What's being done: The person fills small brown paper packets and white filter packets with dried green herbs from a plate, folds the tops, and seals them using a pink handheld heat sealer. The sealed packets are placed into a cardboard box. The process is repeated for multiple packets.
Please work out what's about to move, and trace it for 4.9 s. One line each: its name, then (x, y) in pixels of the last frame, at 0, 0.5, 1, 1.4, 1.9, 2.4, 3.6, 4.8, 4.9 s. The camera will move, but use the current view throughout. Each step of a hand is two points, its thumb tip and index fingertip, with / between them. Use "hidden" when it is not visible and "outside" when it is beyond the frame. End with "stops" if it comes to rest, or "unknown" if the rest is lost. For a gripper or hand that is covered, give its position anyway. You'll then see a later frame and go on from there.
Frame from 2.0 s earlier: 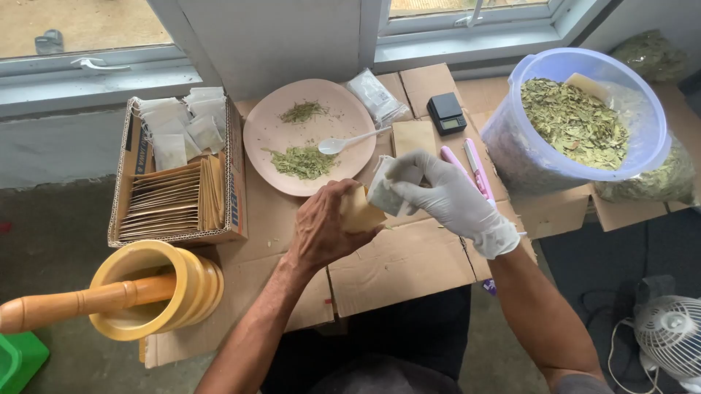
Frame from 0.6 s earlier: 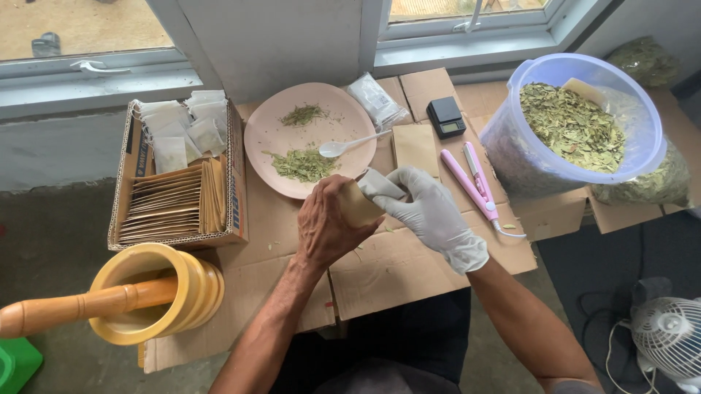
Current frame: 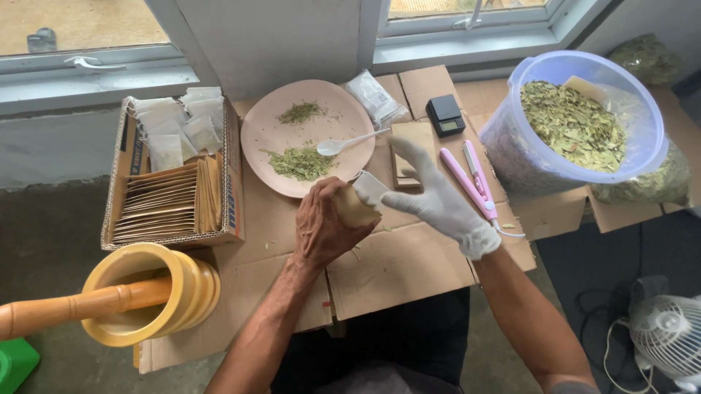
white filter packet of herbs: (369, 188) (362, 188) (356, 194) hidden hidden hidden hidden hidden hidden
brown paper packet: (355, 208) (350, 208) (345, 206) (345, 206) (349, 199) (358, 192) (360, 205) (357, 227) (358, 234)
left hand: (374, 220)/(344, 182) (371, 221)/(336, 184) (362, 212)/(336, 185) (358, 211)/(339, 190) (365, 213)/(343, 188) (321, 191)/(325, 184) (349, 213)/(353, 195) (352, 216)/(349, 208) (352, 221)/(343, 225)
right hand: (369, 198)/(389, 133) (363, 201)/(358, 177) (357, 206)/(351, 190) (347, 222)/(342, 201) (335, 222)/(339, 210) (370, 208)/(362, 194) (372, 223)/(359, 211) (355, 218)/(360, 203) (356, 222)/(360, 210)

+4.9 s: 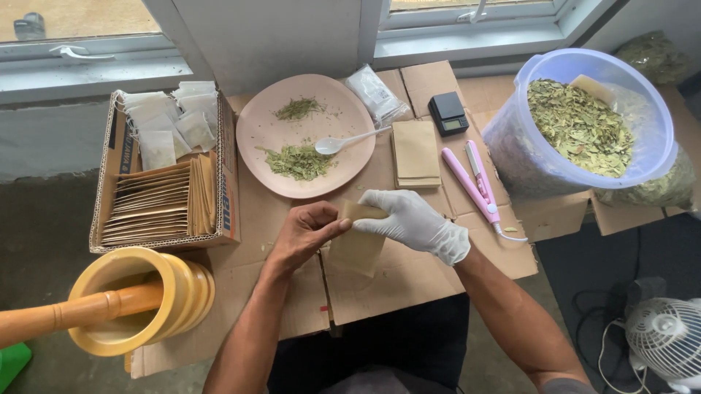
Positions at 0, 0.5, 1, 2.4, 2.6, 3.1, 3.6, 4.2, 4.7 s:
brown paper packet: (357, 238) (355, 233) (353, 235) (344, 195) (344, 193) (337, 191) (350, 209) (352, 207) (349, 203)
pink handheld heat sealer: (475, 183) (475, 183) (475, 183) (471, 178) (474, 176) (442, 175) (379, 191) stops
left hand: (351, 224)/(342, 228) (348, 206)/(347, 206) (343, 204)/(344, 202) (327, 193)/(326, 180) (324, 191)/(324, 180) (317, 186)/(319, 179) (337, 197)/(339, 191) (334, 197)/(337, 192) (330, 193)/(335, 189)
right hand: (356, 225)/(360, 212) (360, 212)/(361, 205) (360, 208)/(362, 213) (454, 192)/(495, 167) (463, 186)/(488, 168) (421, 196)/(432, 155) (371, 210)/(377, 178) (373, 203)/(375, 188) (370, 196)/(372, 182)

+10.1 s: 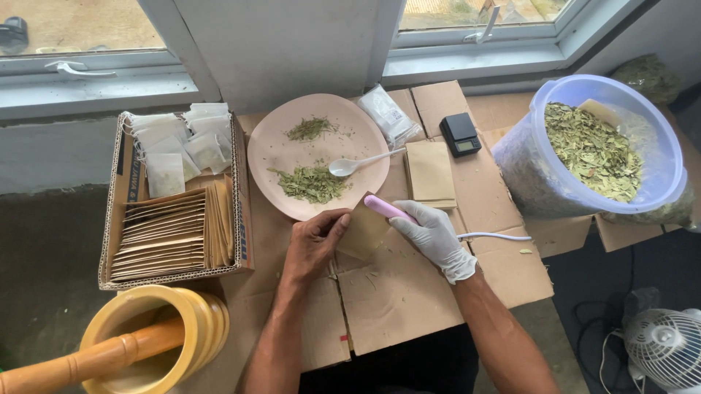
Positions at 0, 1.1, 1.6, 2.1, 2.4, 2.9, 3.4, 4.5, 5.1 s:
pink handheld heat sealer: (394, 212) (393, 214) (394, 214) (394, 214) (393, 214) (394, 214) (393, 215) (397, 215) (488, 183)
right hand: (388, 221)/(389, 206) (389, 222)/(387, 207) (390, 222)/(388, 208) (391, 222)/(389, 209) (391, 221)/(388, 209) (391, 222)/(388, 209) (390, 223)/(389, 209) (388, 225)/(389, 203) (475, 198)/(497, 173)

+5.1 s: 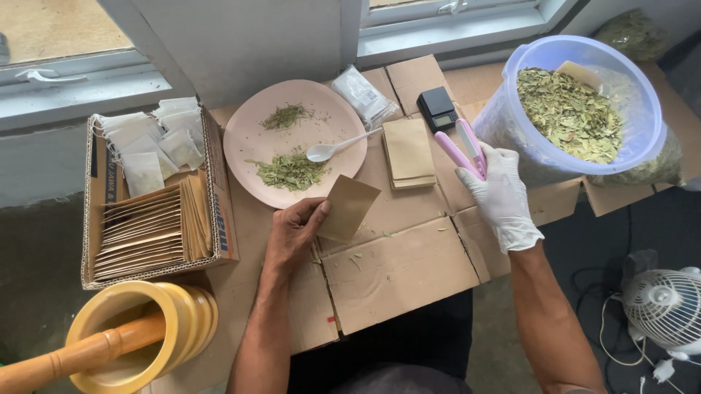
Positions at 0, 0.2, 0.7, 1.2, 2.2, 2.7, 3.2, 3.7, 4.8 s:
brown paper packet: (346, 209) (346, 209) (346, 210) (345, 212) (334, 193) (348, 211) (332, 216) (127, 131) (148, 185)
pink handheld heat sealer: (467, 156) (471, 162) (465, 171) (467, 172) (469, 178) stops
left hand: (327, 201)/(331, 198) (328, 202)/(332, 197) (326, 205)/(330, 201) (324, 204)/(329, 199) (304, 196)/(305, 176) (338, 214)/(346, 194) (304, 216)/(315, 222) (86, 118)/(109, 116) (140, 185)/(151, 168)
right hand: (455, 172)/(476, 145) (458, 177)/(479, 155) (450, 185)/(478, 161) (454, 170)/(474, 148) (358, 197)/(359, 197) (362, 212)/(357, 206) (355, 211)/(352, 204) (381, 201)/(377, 196) (387, 202)/(383, 196)

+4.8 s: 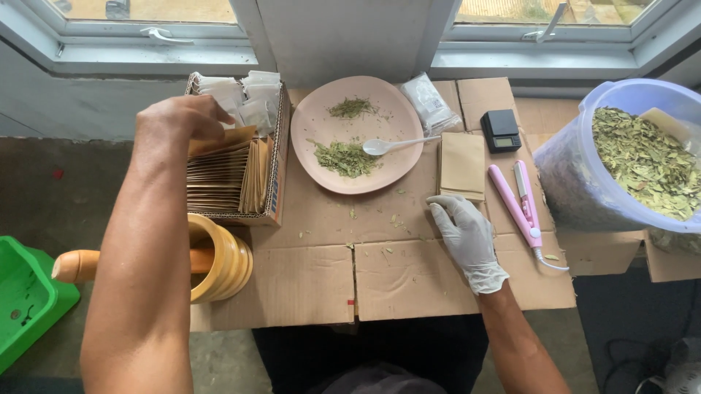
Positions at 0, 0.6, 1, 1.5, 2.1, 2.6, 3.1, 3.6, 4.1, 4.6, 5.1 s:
left hand: (219, 138)/(230, 126) (234, 146)/(238, 144) (232, 139)/(236, 146) (235, 77)/(229, 73) (417, 187)/(427, 173) (404, 222)/(402, 221) (400, 214)/(401, 216) (399, 213)/(401, 213) (397, 215)/(399, 215) (320, 80)/(317, 71) (257, 108)/(248, 104)
right hand: (432, 206)/(429, 199) (434, 205)/(429, 200) (434, 205)/(430, 200) (437, 206)/(432, 200) (436, 204)/(431, 198) (433, 205)/(429, 199) (418, 196)/(411, 194) stops

